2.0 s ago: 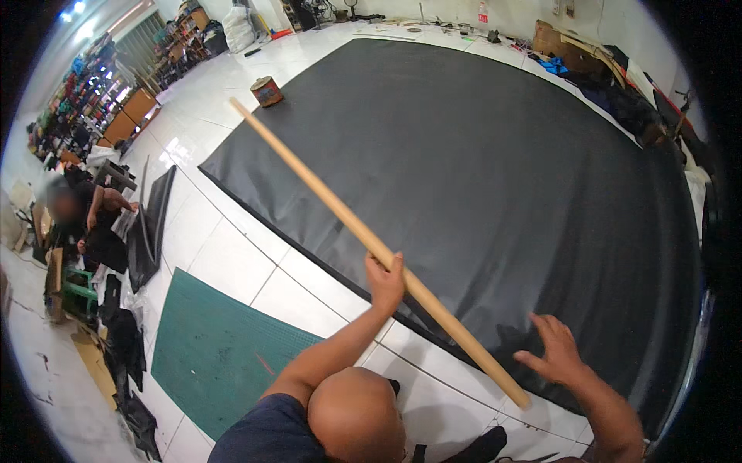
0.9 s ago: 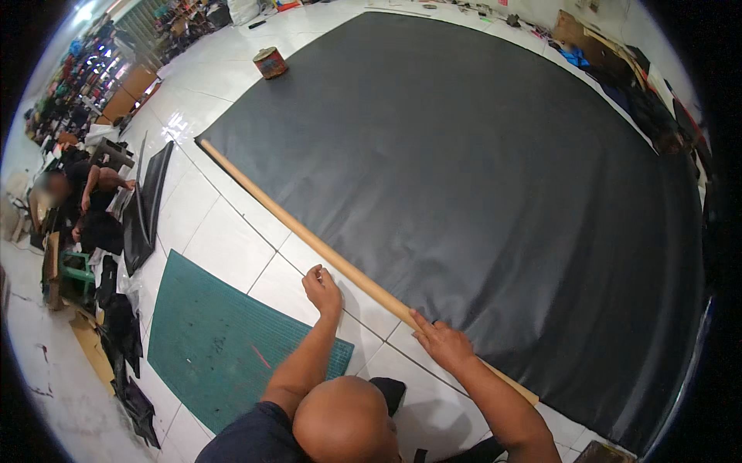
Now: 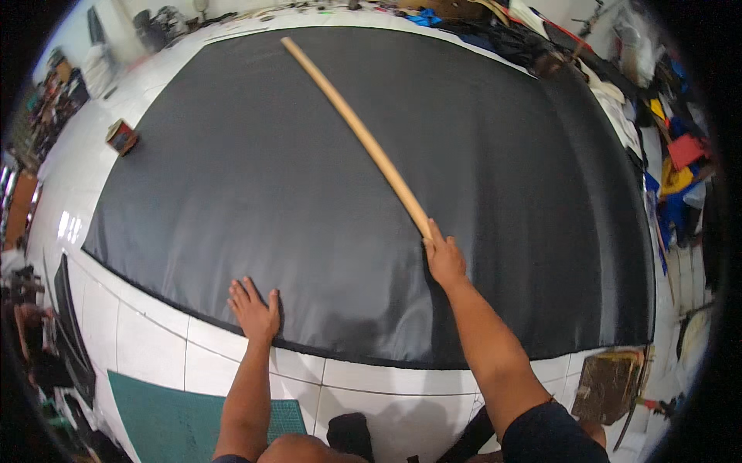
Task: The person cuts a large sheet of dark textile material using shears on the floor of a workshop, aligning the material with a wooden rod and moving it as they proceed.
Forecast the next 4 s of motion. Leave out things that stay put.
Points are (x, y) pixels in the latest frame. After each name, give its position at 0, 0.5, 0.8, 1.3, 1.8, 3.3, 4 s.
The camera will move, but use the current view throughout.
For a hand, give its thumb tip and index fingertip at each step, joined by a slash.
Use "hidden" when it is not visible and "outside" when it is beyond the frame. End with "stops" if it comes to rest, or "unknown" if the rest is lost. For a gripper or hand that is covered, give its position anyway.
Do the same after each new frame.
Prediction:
long wooden rod: (397, 185) (530, 235) (444, 214) (301, 225) (495, 222) (209, 348) (252, 371)
left hand: (274, 293)/(244, 278) (277, 298)/(256, 282) (277, 299)/(251, 283) (277, 301)/(252, 284) (277, 299)/(253, 281) (262, 351)/(238, 354) (283, 318)/(258, 296)
right hand: (429, 244)/(436, 225) (525, 289)/(537, 275) (452, 278)/(462, 257) (315, 254)/(319, 231) (492, 262)/(502, 246) (351, 397)/(336, 373) (489, 350)/(493, 323)

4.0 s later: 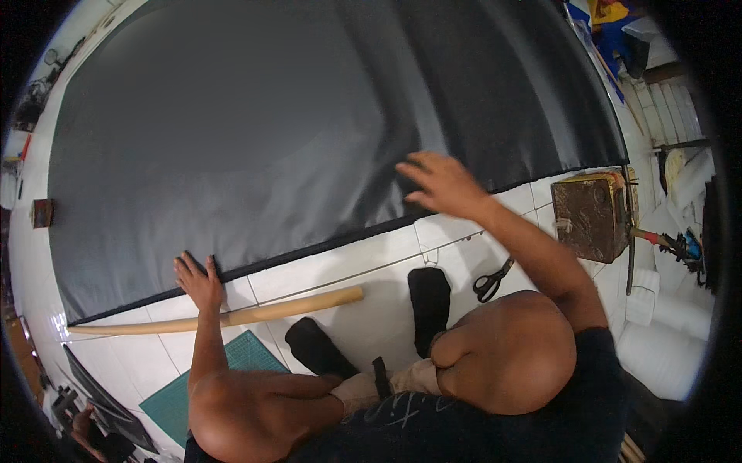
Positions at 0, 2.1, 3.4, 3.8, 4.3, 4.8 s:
black-handled shears: (493, 280) (493, 280) (460, 246) (457, 246) (448, 245) (439, 241)
large dark textile sheet: (307, 110) (307, 110) (307, 110) (349, 113) (358, 106) (354, 104)
left hand: (213, 259)/(185, 253) (240, 265)/(245, 264) (365, 234)/(357, 218) (395, 234)/(395, 217) (404, 228)/(404, 219) (402, 227)/(401, 222)
right hand: (413, 200)/(404, 168) (433, 243)/(432, 222) (451, 351)/(452, 350) (459, 352)/(458, 352) (452, 354)/(453, 355) (445, 352)/(448, 354)

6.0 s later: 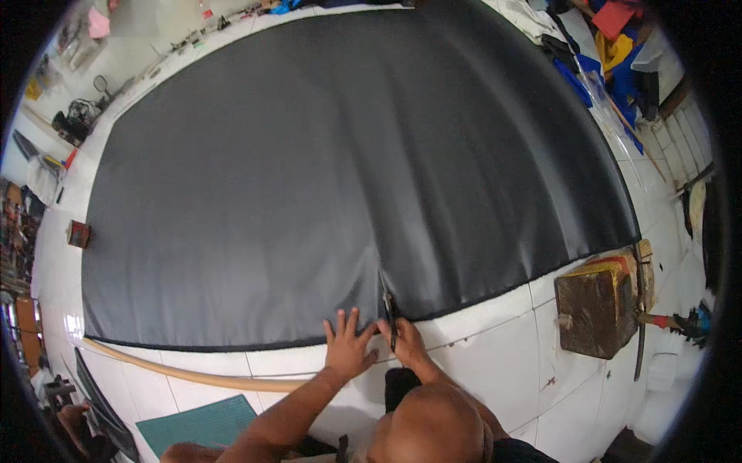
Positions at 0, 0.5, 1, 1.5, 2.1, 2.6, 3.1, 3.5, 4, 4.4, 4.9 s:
black-handled shears: (388, 306) (387, 297) (401, 319) (397, 317) (380, 288) (380, 273) (376, 248) (372, 230) (361, 180) (350, 136) (353, 134)
large dark textile sheet: (336, 174) (336, 174) (347, 192) (355, 193) (342, 178) (339, 178) (345, 178) (345, 175) (339, 166) (342, 158) (350, 200)
left hand: (373, 353)/(374, 321) (373, 354)/(375, 323) (372, 332)/(369, 326) (357, 325)/(352, 322) (367, 345)/(369, 324) (373, 352)/(372, 322) (393, 352)/(385, 311) (394, 358)/(397, 316) (390, 361)/(398, 323) (389, 357)/(400, 325) (344, 202)/(330, 191)
right hand: (382, 322)/(389, 334) (378, 314)/(386, 333) (401, 347)/(411, 361) (397, 339)/(397, 350) (371, 307)/(384, 322) (371, 286)/(382, 305) (368, 259)/(379, 281) (363, 241)/(372, 262) (353, 186)/(363, 212) (339, 139)/(348, 158) (343, 136)/(349, 157)

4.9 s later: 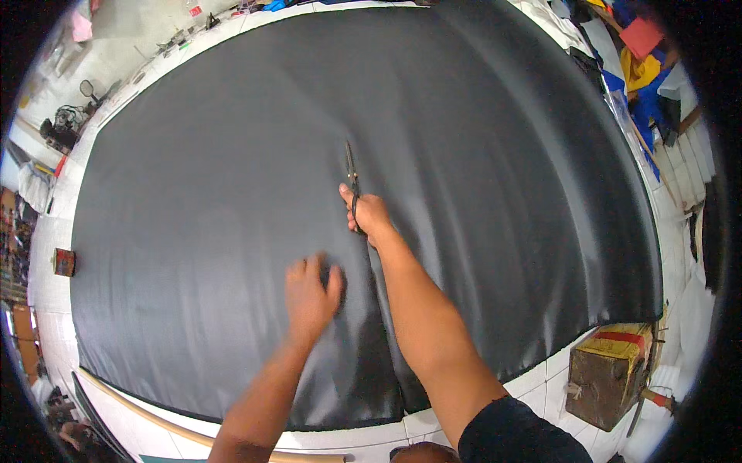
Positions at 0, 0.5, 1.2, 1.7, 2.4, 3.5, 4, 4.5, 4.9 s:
black-handled shears: (352, 182) (322, 119) (316, 47) (305, 15) (295, 16) outside outside outside outside
left hand: (341, 280)/(324, 264) (334, 245)/(313, 222) (336, 262)/(315, 240) (338, 269)/(316, 244) (299, 98)/(283, 87) (307, 111)/(291, 100) (308, 116)/(292, 106) (308, 116)/(291, 104) (307, 112)/(290, 99)
right hand: (339, 185)/(347, 213) (337, 196)/(348, 218) (325, 137)/(337, 159) (316, 93)/(328, 113) (315, 93)/(324, 109) (312, 45)/(319, 58) (308, 32)/(316, 46) (305, 27)/(312, 38) (314, 24)/(318, 37)

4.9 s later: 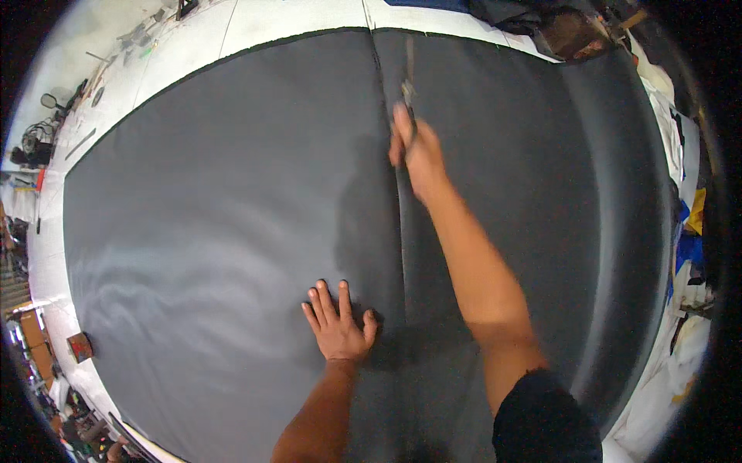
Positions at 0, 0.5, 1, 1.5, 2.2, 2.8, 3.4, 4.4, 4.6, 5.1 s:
black-handled shears: (408, 93) (480, 406) (483, 415) outside outside outside stops
large dark textile sheet: (371, 255) (371, 255) (371, 255) (371, 255) (371, 255) (533, 384) hidden hidden hidden hidden
left hand: (366, 312)/(340, 283) (365, 301)/(340, 275) (329, 340)/(298, 311) outside outside outside outside unknown
right hand: (395, 111)/(396, 137) (459, 410)/(486, 405) (448, 400)/(475, 394) outside/(474, 456) outside (443, 462)/(448, 454) unknown

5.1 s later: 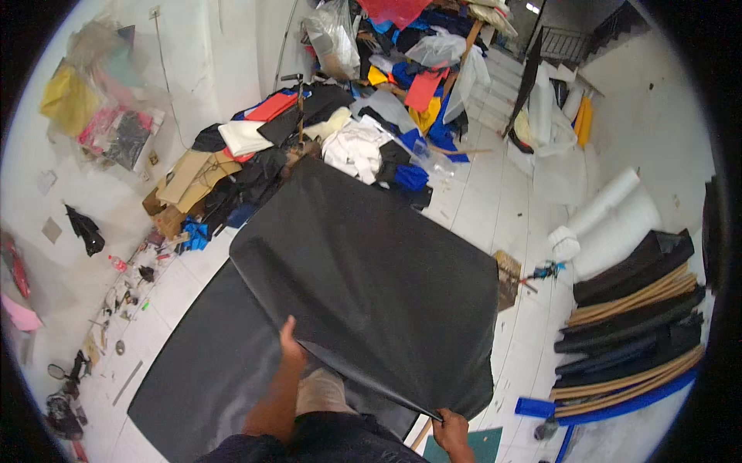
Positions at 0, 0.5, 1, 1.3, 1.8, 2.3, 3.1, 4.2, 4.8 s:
large dark textile sheet: (365, 289) (281, 375) (212, 423) (215, 438) outside outside hidden outside (232, 461)
left hand: (293, 320)/(298, 315) (198, 376)/(190, 367) (179, 427)/(176, 419) (147, 435)/(146, 431) (113, 446)/(115, 444) (96, 459)/(95, 455) unknown
right hand: (435, 418)/(438, 413) outside outside outside outside unknown

